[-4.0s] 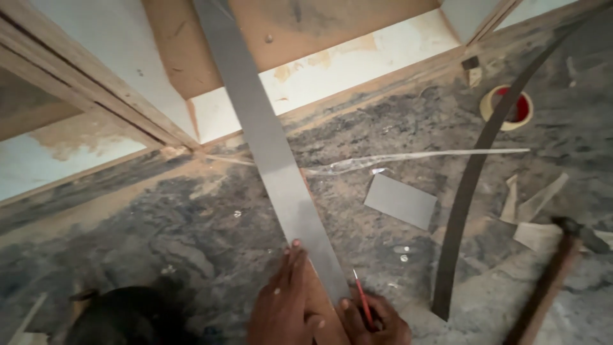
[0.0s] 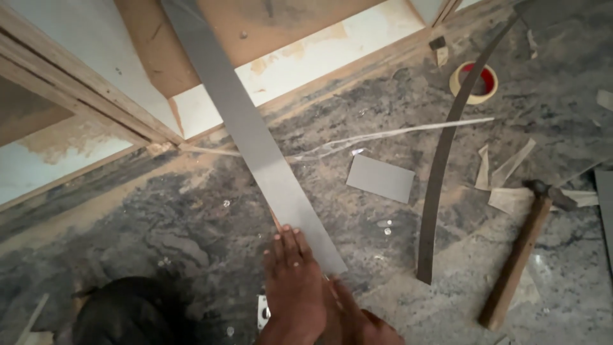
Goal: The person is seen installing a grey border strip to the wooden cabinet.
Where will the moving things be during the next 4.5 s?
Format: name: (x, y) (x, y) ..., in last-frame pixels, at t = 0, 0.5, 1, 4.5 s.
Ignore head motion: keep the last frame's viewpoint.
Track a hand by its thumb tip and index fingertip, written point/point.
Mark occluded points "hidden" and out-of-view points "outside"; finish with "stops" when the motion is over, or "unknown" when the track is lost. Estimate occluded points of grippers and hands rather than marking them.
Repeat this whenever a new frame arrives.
long grey laminate border strip: (254, 139) (243, 149) stops
wooden straightedge with black lettering: (330, 319) (328, 321) outside (435, 318)
red cutter knife: hidden hidden (388, 329) outside
wooden-handled chisel: (80, 305) (80, 305) (80, 305) (277, 240)
left hand: (320, 283)/(295, 231) (309, 298)/(288, 247) (264, 306)/(245, 297) (299, 274)/(298, 264)

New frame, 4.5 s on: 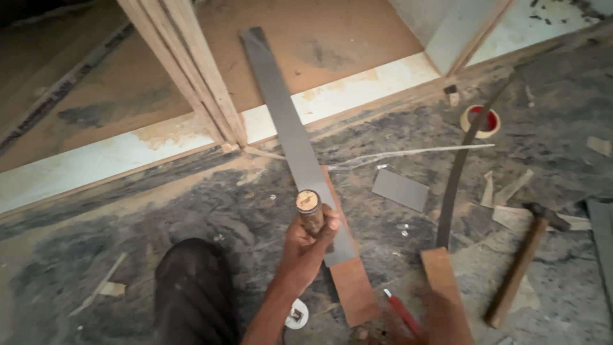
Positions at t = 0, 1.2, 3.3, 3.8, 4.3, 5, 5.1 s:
long grey laminate border strip: (295, 144) (293, 137) (287, 133) stops
wooden straightedge with black lettering: (443, 290) (413, 289) stops
wooden-handled chisel: (312, 218) (315, 204) (301, 215) (314, 222) (318, 217) (324, 220) (327, 223)
wooden-handled hammer: (522, 259) (522, 259) (522, 259) (506, 255) (538, 232) (424, 219) (440, 222)
left hand: (335, 222)/(334, 218) (339, 206)/(336, 198) (329, 217)/(328, 210) (335, 220)/(334, 216) (341, 218)/(339, 213) (344, 220)/(338, 203) (346, 221)/(338, 200)
right hand: (377, 320)/(396, 299) (329, 255)/(355, 231) unknown

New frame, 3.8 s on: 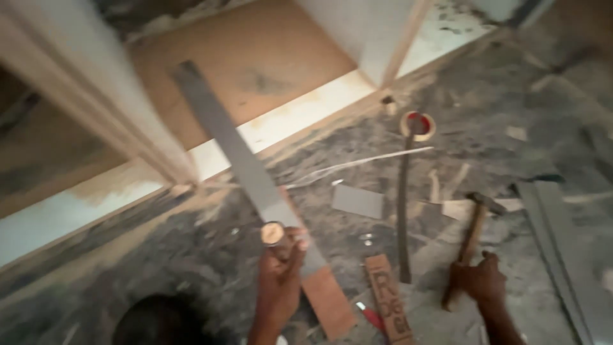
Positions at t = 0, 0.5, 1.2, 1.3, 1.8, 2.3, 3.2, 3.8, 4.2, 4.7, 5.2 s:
wooden-handled chisel: (279, 246) (280, 241) (284, 245) (287, 247) (297, 250) (281, 250) (275, 267) (204, 258) (210, 274) (223, 279) (224, 275)
wooden-handled hammer: (468, 244) (478, 223) (314, 262) (320, 266) (357, 256) (366, 248) (357, 276) (412, 263) (392, 262) (398, 264) (398, 264)
left hand: (298, 241)/(298, 237) (304, 238)/(303, 233) (306, 241)/(300, 223) (308, 241)/(299, 221) (315, 244)/(307, 224) (304, 242)/(303, 231) (299, 257)/(302, 246) (226, 242)/(229, 236) (216, 261)/(211, 267) (236, 273)/(227, 282) (283, 260)/(282, 258)
right hand: (453, 262)/(481, 259) (484, 277)/(489, 304) (405, 301)/(394, 236) (411, 297)/(403, 230) (424, 285)/(414, 228) (409, 286)/(391, 224) (401, 307)/(381, 252) (425, 285)/(427, 280) (387, 272)/(393, 261) (343, 263)/(341, 257) (324, 301)/(321, 303)

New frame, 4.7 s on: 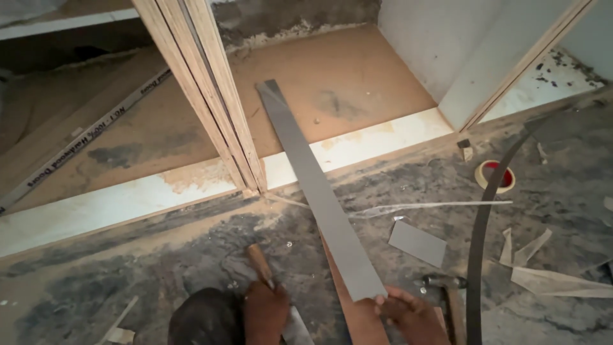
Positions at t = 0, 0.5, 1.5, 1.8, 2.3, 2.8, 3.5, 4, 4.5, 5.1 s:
long grey laminate border strip: (314, 184) (310, 183) (308, 184) (308, 184) (308, 184) (308, 184) (308, 184) (300, 181) stops
small grey laminate offcut: hidden outside (362, 329) (365, 324) (350, 310) (340, 325) (358, 320) (348, 313) stops
left hand: (283, 283)/(272, 290) (334, 282)/(332, 279) (371, 337)/(372, 335) (374, 336)/(379, 336) (345, 312)/(356, 302) (341, 312)/(349, 311) (314, 323)/(317, 318) (328, 295)/(325, 297) (328, 292)/(326, 293) (327, 291)/(324, 292)
right hand: (387, 299)/(385, 293) (368, 335)/(363, 337) (380, 341)/(377, 342) (410, 335)/(390, 341) (397, 324)/(397, 324) (392, 326)/(393, 321) (367, 323)/(369, 317) (360, 317)/(359, 311) (360, 311)/(361, 311) (360, 312)/(361, 307)

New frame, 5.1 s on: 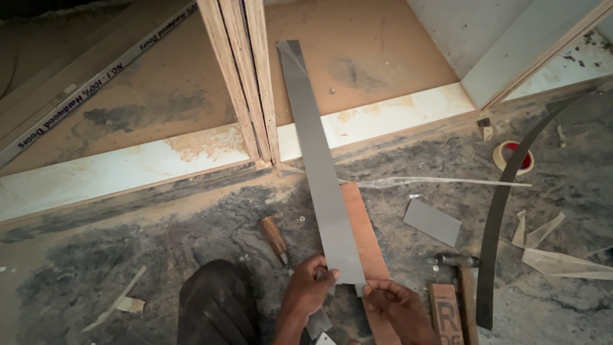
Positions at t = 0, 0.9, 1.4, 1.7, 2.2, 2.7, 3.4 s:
long grey laminate border strip: (316, 156) (317, 160) (349, 189) (450, 19) outside outside (263, 92)
small grey laminate offcut: (360, 290) hidden hidden hidden hidden hidden (292, 242)
left hand: (338, 272)/(334, 273) (344, 285)/(338, 277) (388, 205)/(364, 201) (477, 133)/(380, 74) unknown

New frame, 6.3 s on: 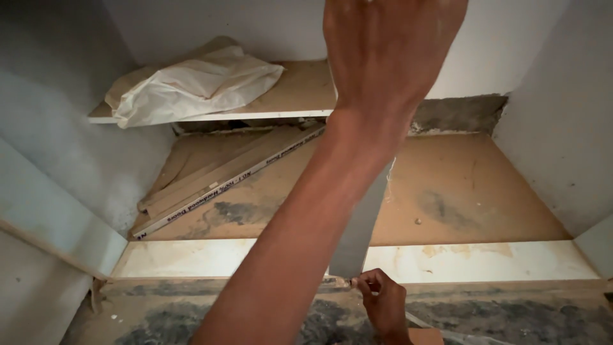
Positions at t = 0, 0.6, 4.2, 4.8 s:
long grey laminate border strip: (372, 192) (377, 189) outside outside
left hand: outside/(418, 16) outside/(416, 27) outside outside
right hand: (358, 279)/(361, 283) (361, 280)/(366, 281) outside outside

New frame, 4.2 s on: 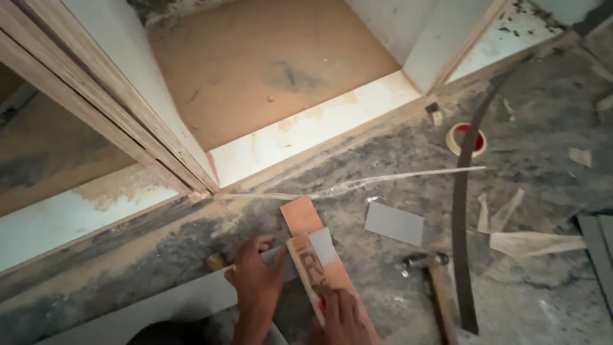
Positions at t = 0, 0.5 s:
left hand: (287, 248)/(270, 240) (321, 275)/(311, 234)
right hand: (320, 309)/(321, 290) (318, 309)/(333, 274)

